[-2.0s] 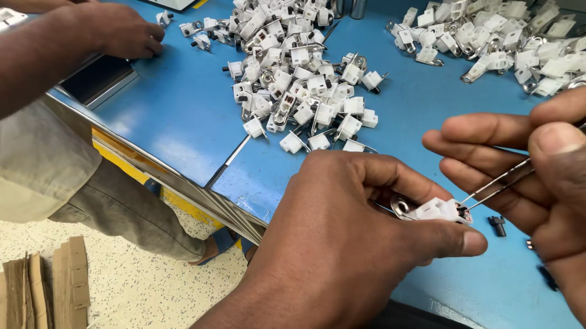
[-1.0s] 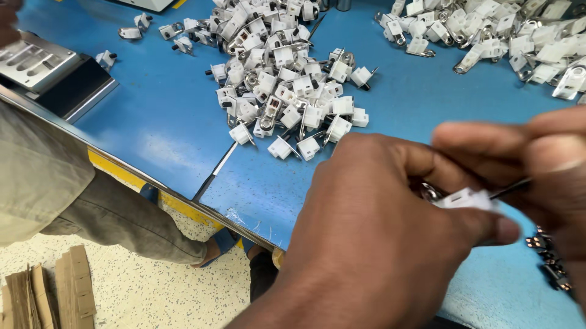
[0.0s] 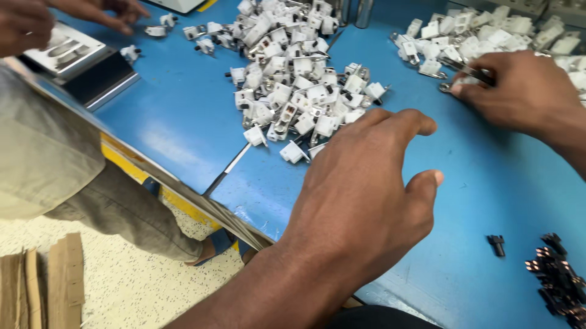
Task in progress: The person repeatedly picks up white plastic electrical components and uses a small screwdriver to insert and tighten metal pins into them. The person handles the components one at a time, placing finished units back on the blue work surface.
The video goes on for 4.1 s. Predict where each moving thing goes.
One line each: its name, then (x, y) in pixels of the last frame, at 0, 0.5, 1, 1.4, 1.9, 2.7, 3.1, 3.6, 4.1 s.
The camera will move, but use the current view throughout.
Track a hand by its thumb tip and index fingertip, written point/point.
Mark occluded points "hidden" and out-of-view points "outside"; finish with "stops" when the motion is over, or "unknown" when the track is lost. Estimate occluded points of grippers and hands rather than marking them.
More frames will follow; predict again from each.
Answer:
metal tweezers: (472, 71) outside outside (544, 181) (550, 192) (551, 203) (563, 210) (569, 214) (572, 217)
white plastic switch housing: (461, 82) (410, 229) (472, 221) (454, 226) (469, 215) (494, 209) (369, 129) hidden hidden
white plastic switch housing: hidden hidden hidden hidden hidden hidden (565, 125) (545, 115) (432, 257)
black plunger with copper contacts: hidden (546, 238) (515, 179) (478, 225) (496, 213) hidden hidden hidden hidden
left hand: (432, 181)/(420, 131) (433, 239)/(427, 243) (507, 244)/(473, 238) (496, 244)/(461, 233) (505, 252)/(464, 231) (533, 243)/(507, 224) (378, 146)/(382, 116) (405, 146)/(394, 99) (468, 287)/(449, 274)
right hand: (455, 93)/(466, 80) (534, 232)/(544, 215) (539, 168)/(536, 179) (524, 208)/(522, 203) outside/(559, 127) outside/(524, 120) (567, 127)/(571, 125) (523, 140)/(540, 144) (526, 251)/(542, 236)

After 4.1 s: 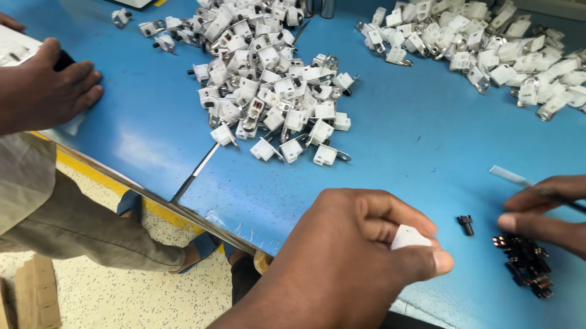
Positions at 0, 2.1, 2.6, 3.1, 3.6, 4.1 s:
metal tweezers: (540, 189) hidden (504, 175) (515, 214) (523, 195) (538, 161)
white plastic switch housing: (409, 239) (346, 126) hidden hidden hidden hidden
white plastic switch housing: hidden hidden (421, 194) (400, 232) (442, 209) (455, 207)
black plunger with copper contacts: hidden hidden hidden (524, 227) (454, 196) (475, 202)
left hand: (443, 265)/(426, 254) (367, 146)/(359, 130) (420, 191)/(398, 177) (424, 255)/(404, 245) (476, 232)/(450, 219) (477, 233)/(454, 225)

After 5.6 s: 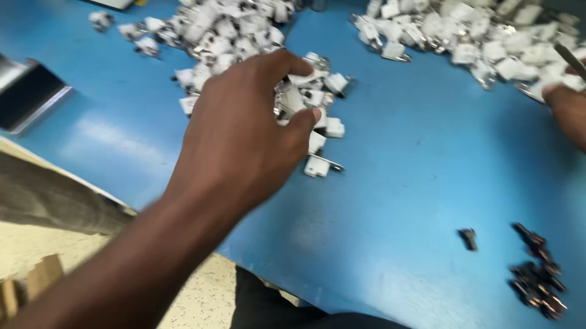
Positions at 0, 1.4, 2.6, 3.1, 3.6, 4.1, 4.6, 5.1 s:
metal tweezers: (571, 60) outside (523, 211) (517, 182) (542, 187) (556, 191) (549, 191) (559, 164)
white plastic switch housing: (545, 87) (450, 257) (450, 259) (414, 230) (233, 82) stops
white plastic switch housing: hidden hidden hidden hidden (536, 108) (422, 286) (435, 291) (423, 225)
black plunger with copper contacts: hidden hidden hidden (533, 257) (533, 257) (537, 245) (526, 229) hidden
left hand: (310, 132)/(302, 94) (472, 277)/(441, 264) (484, 270)/(465, 274) (432, 254)/(431, 239) (392, 152)/(377, 111) (453, 314)/(445, 296) (481, 321)/(452, 300) (461, 244)/(418, 247)
right hand: (550, 90)/(559, 82) (529, 184)/(539, 198) (557, 143)/(467, 157) (558, 159)/(550, 152) (509, 124)/(526, 117) (531, 228)/(542, 218) (517, 219)/(522, 206) (461, 202)/(467, 198)

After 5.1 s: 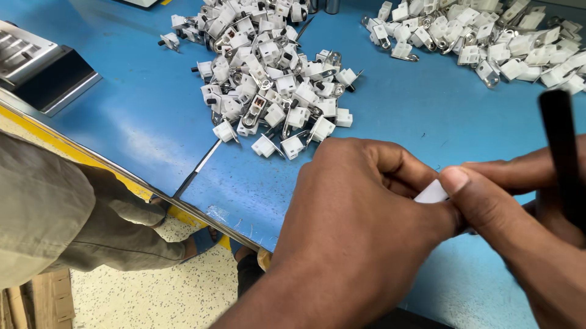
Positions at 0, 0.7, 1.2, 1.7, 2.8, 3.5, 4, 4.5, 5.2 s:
metal tweezers: (563, 151) (501, 160) hidden hidden hidden hidden (583, 178) (511, 182) (539, 44)
white plastic switch housing: (433, 193) (432, 199) (314, 84) hidden (281, 67) (281, 67) (281, 67) (281, 67) hidden
white plastic switch housing: hidden hidden hidden hidden (483, 242) (474, 220) (470, 208) (460, 201) (271, 52)
left hand: (469, 216)/(427, 223) (483, 229)/(445, 220) (346, 109)/(327, 89) (440, 173)/(429, 118) (514, 270)/(482, 255) (509, 256)/(463, 229) (511, 241)/(468, 228) (515, 235)/(463, 228) (294, 69)/(281, 23)
right hand: (468, 189)/(474, 187) (532, 105)/(493, 106) unknown

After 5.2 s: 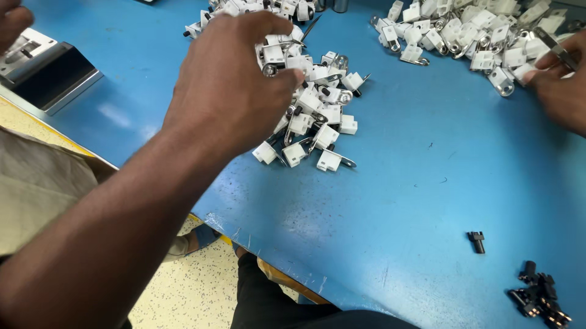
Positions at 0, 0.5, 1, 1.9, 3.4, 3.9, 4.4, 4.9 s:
metal tweezers: (556, 48) (550, 53) hidden hidden (506, 223) (562, 217) hidden hidden
white plastic switch housing: (273, 55) (280, 93) (280, 93) (280, 93) (280, 93) (280, 93) hidden hidden
white plastic switch housing: (525, 73) (529, 72) (540, 114) (467, 243) (446, 241) (436, 206) hidden hidden
white plastic switch housing: hidden hidden hidden hidden hidden hidden (501, 77) (431, 234)
left hand: (297, 72)/(284, 23) (445, 228)/(445, 202) (431, 212)/(411, 178) (498, 274)/(466, 261) (480, 272)/(457, 252) (454, 220)/(444, 211) (335, 77)/(328, 41) (438, 239)/(425, 254)
right hand: (515, 64)/(535, 56) (508, 73)/(530, 59) (524, 151)/(540, 134) (525, 230)/(533, 217) (556, 117)/(522, 125) outside/(564, 145) (501, 94)/(516, 98) (537, 279)/(556, 266)

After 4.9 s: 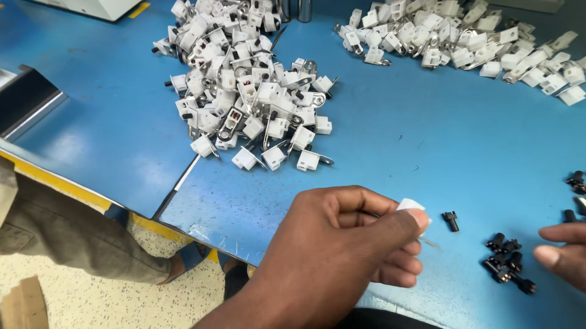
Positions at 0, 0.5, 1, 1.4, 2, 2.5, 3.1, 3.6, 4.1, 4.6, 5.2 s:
metal tweezers: hidden hidden (508, 191) (510, 156) (508, 93) (482, 68) (520, 212) (511, 159) (468, 176) (511, 171) (497, 155)
white plastic switch housing: (412, 213) (421, 214) (426, 200) (446, 201) (326, 141) hidden hidden hidden hidden hidden hidden
white plastic switch housing: hidden hidden hidden hidden hidden (436, 92) (412, 255) (423, 229) (415, 222) (419, 208) (421, 210)
black plunger with copper contacts: hidden (518, 199) (498, 198) (455, 195) hidden hidden hidden hidden hidden hidden hidden
black plunger with copper contacts: hidden (483, 235) (483, 235) (483, 235) (483, 235) (483, 235) (482, 227) (477, 226) (467, 222) (428, 210) hidden
left hand: (418, 216)/(409, 234) (442, 230)/(424, 226) (448, 219)/(432, 218) (460, 220)/(454, 222) (346, 154)/(335, 138) (382, 168)/(349, 111) (437, 279)/(426, 266) (446, 253)/(428, 234) (440, 242)/(424, 223) (448, 227)/(430, 221) (431, 228)/(421, 217)
right hand: (514, 251)/(528, 237) (501, 220)/(506, 207) (459, 182)/(454, 179) (556, 113)/(493, 116) (483, 95)/(480, 89) (437, 112)/(445, 101) (489, 243)/(497, 224) (458, 209)/(466, 204) (476, 187)/(456, 210) (542, 114)/(484, 119) (497, 143)/(476, 142)

